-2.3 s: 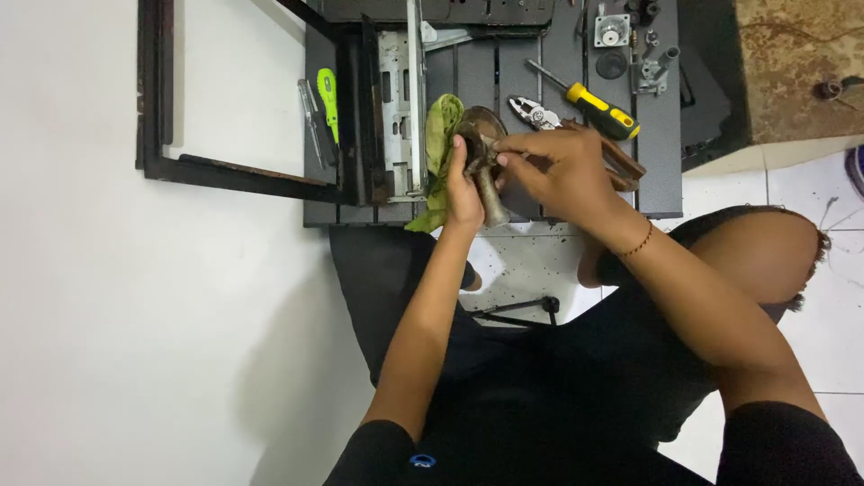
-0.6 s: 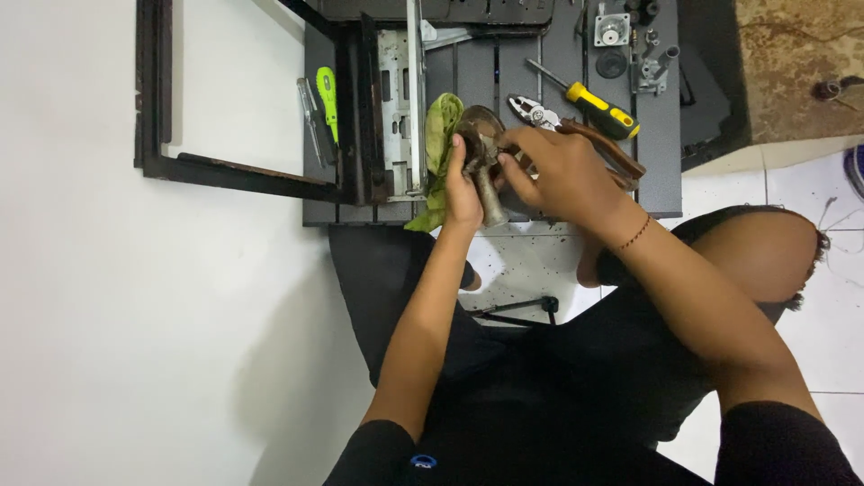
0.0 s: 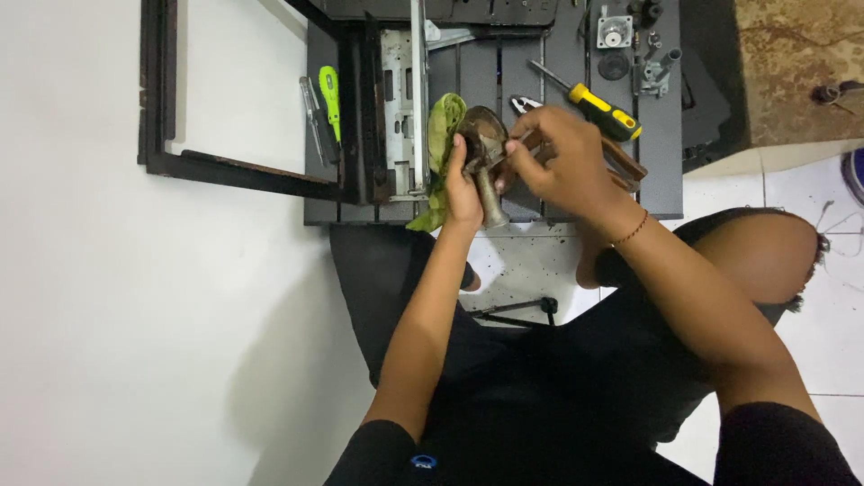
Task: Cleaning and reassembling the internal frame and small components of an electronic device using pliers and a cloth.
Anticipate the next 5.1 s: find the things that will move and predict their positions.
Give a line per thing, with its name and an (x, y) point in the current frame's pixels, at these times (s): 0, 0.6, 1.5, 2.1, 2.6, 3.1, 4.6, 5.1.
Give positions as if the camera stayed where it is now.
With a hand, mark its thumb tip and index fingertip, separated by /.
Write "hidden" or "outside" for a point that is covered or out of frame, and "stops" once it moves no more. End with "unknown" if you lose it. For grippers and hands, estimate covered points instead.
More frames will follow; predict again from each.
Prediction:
left hand: (447, 129)/(499, 146) (444, 124)/(498, 150) (441, 130)/(498, 156) (441, 134)/(492, 154) (442, 132)/(492, 156) (436, 130)/(497, 161) (441, 134)/(490, 157) (439, 137)/(491, 165)
right hand: (511, 143)/(517, 133) (533, 117)/(527, 120) (537, 113)/(535, 110) (536, 111)/(530, 103) (532, 121)/(526, 107) (531, 123)/(525, 108) (530, 129)/(527, 120) (537, 119)/(535, 112)

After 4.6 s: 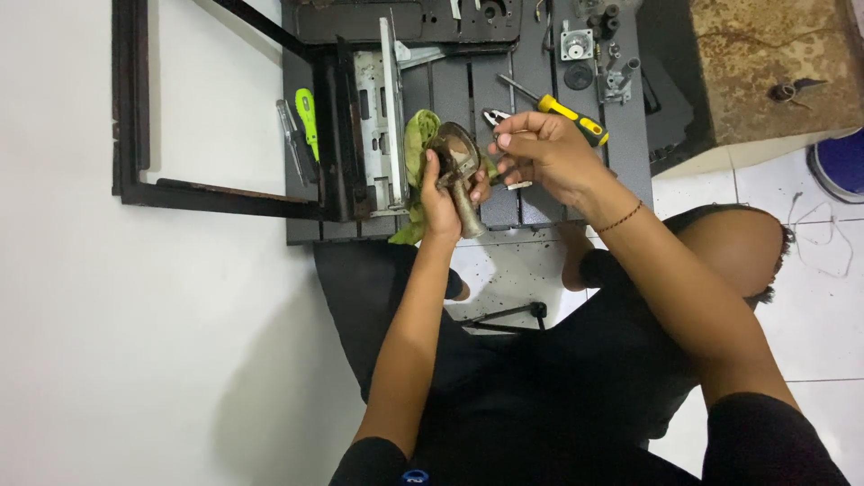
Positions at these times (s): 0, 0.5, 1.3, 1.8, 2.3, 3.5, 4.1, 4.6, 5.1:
small white ceramic igniter: (518, 185) (518, 185) (518, 185) (518, 185) (518, 185) (518, 185) (518, 185) (518, 185) (531, 129)
left hand: (417, 148)/(467, 168) (415, 151)/(468, 175) (423, 147)/(467, 152) (417, 147)/(460, 166) (414, 145)/(462, 166) (432, 153)/(480, 140) (427, 152)/(477, 144) (423, 155)/(467, 144) (426, 136)/(473, 160)
right hand: (503, 139)/(499, 130) (508, 129)/(507, 122) outside unknown

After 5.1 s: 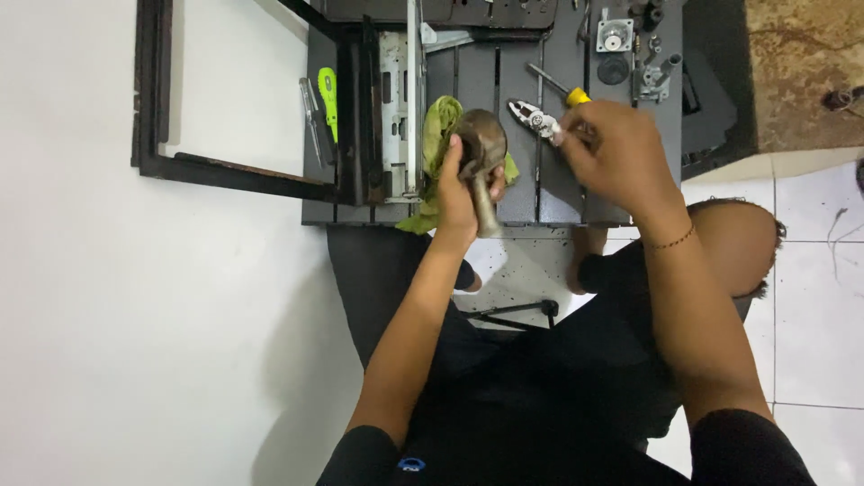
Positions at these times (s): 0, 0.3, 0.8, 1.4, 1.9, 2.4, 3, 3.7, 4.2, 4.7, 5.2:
metal burner head with tube: (481, 162) (492, 135) (498, 120) (491, 74) (482, 76) (483, 85) stops
small white ceramic igniter: (556, 131) (561, 115) (549, 128) (525, 62) (514, 68) (532, 82) (498, 161) stops
left hand: (446, 133)/(492, 160) (500, 122)/(484, 115) (511, 96)/(472, 106) (524, 203)/(512, 196) (524, 200)/(509, 206) (521, 197)/(513, 199) (491, 162)/(496, 158) stops
right hand: (564, 140)/(564, 132) (561, 127)/(567, 121) (542, 130)/(542, 121) (531, 73)/(537, 68) (518, 72)/(522, 69) (532, 92)/(536, 86) (502, 175)/(513, 159) (508, 174)/(510, 174) (516, 181)/(515, 183) (552, 161)/(567, 133) (561, 162)/(578, 132)

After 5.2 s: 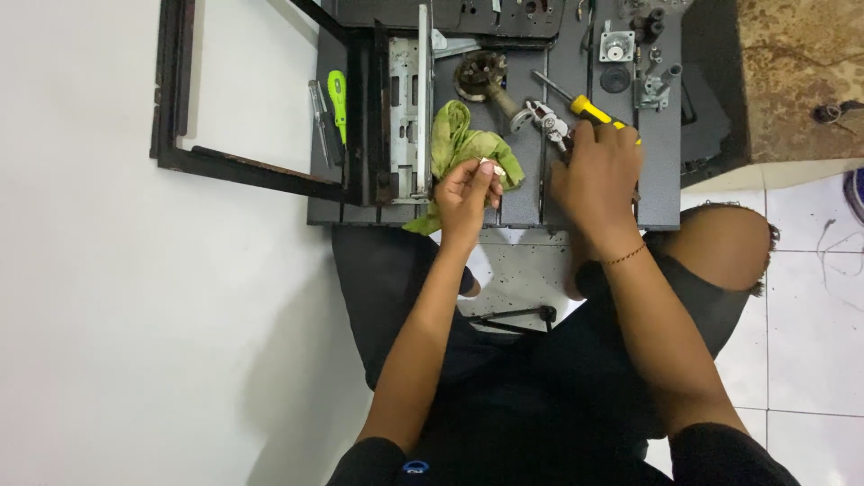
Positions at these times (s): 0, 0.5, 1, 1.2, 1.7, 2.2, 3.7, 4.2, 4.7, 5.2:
small white ceramic igniter: (494, 167) (493, 167) (492, 166) (492, 167) (479, 143) (482, 143) (455, 126) (473, 143) (477, 143) (512, 161)
brown-handled pliers: (568, 146) (575, 146) (559, 159) (569, 155) (555, 205) (549, 212) (553, 211) (562, 204) (571, 202) (564, 149)
left hand: (488, 165)/(494, 166) (488, 164)/(494, 164) (486, 164)/(492, 164) (485, 164)/(491, 164) (473, 140)/(483, 142) (477, 138)/(484, 142) (444, 121)/(457, 124) (459, 132)/(472, 135) (471, 137)/(478, 137) (509, 155)/(515, 153)
right hand: (561, 166)/(579, 137) (558, 167)/(583, 136) (545, 171)/(565, 156) (556, 171)/(574, 171) (551, 207)/(543, 211) (546, 214)/(538, 220) (547, 216)/(543, 220) (557, 208)/(553, 215) (567, 205)/(562, 214) (556, 158)/(570, 140)

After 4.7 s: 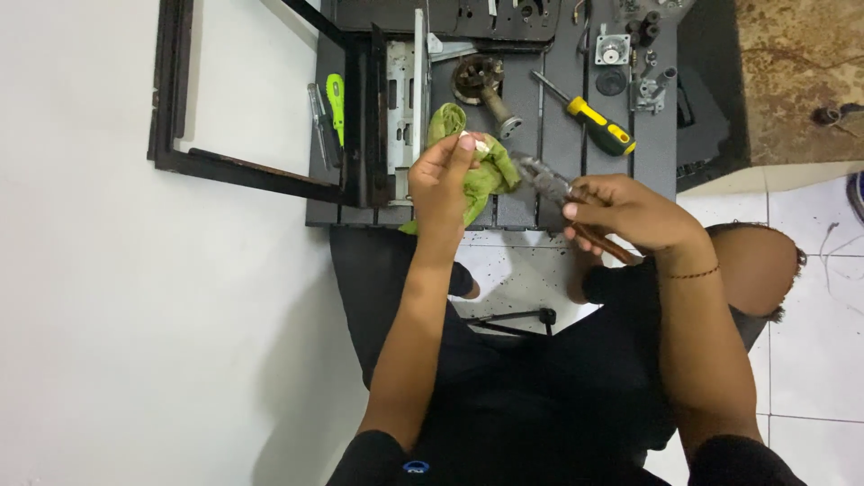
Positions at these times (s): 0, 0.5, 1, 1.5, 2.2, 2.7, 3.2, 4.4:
small white ceramic igniter: (477, 143) (512, 161) (518, 172) (520, 171) (522, 187) (517, 180) (510, 176) (507, 184)
brown-handled pliers: (570, 201) (565, 148) (555, 136) stops
thin metal wire pin: hidden hidden (519, 147) (519, 147) (531, 169) (547, 148) (521, 182) (526, 183)
left hand: (470, 137)/(478, 137) (509, 155)/(515, 153) (513, 167)/(524, 167) (512, 168)/(527, 162) (520, 180)/(531, 180) (515, 188)/(516, 173) (509, 188)/(500, 171) (511, 195)/(499, 183)
right hand: (567, 205)/(563, 213) (556, 158)/(571, 140) (543, 158)/(566, 131) (542, 164)/(562, 127) (535, 169)/(535, 164) (554, 152)/(556, 150) (525, 172)/(521, 174) (533, 179)/(536, 172)

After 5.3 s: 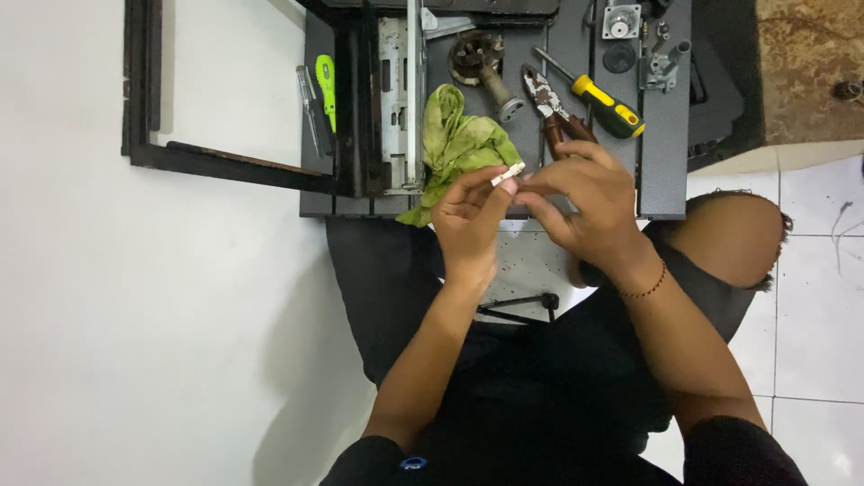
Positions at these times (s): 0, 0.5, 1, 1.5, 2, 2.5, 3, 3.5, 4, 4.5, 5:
small white ceramic igniter: (508, 174) (496, 184) (500, 192) (507, 193) (513, 194) (518, 198) (522, 198) (523, 199) (519, 197) (513, 202) (515, 203)
thin metal wire pin: (517, 193) (523, 208) (532, 218) (543, 216) (524, 215) (531, 205) (532, 205) (536, 204) (526, 202) (524, 203) (532, 198)
left hand: (512, 181)/(499, 166) (499, 197)/(489, 182) (505, 208)/(494, 189) (510, 212)/(499, 192) (522, 207)/(505, 189) (523, 209)/(509, 193) (526, 214)/(515, 199) (525, 213)/(515, 198) (529, 212)/(520, 189) (524, 210)/(516, 194) (523, 210)/(516, 196)
right hand: (515, 189)/(528, 179) (576, 222)/(605, 158) (569, 231)/(618, 209) (569, 210)/(588, 193) (531, 216)/(521, 212) (545, 198)/(530, 207) (547, 196)/(529, 210) (550, 197)/(536, 211) (541, 190)/(524, 203) (539, 196)/(518, 204) (543, 196)/(529, 206)

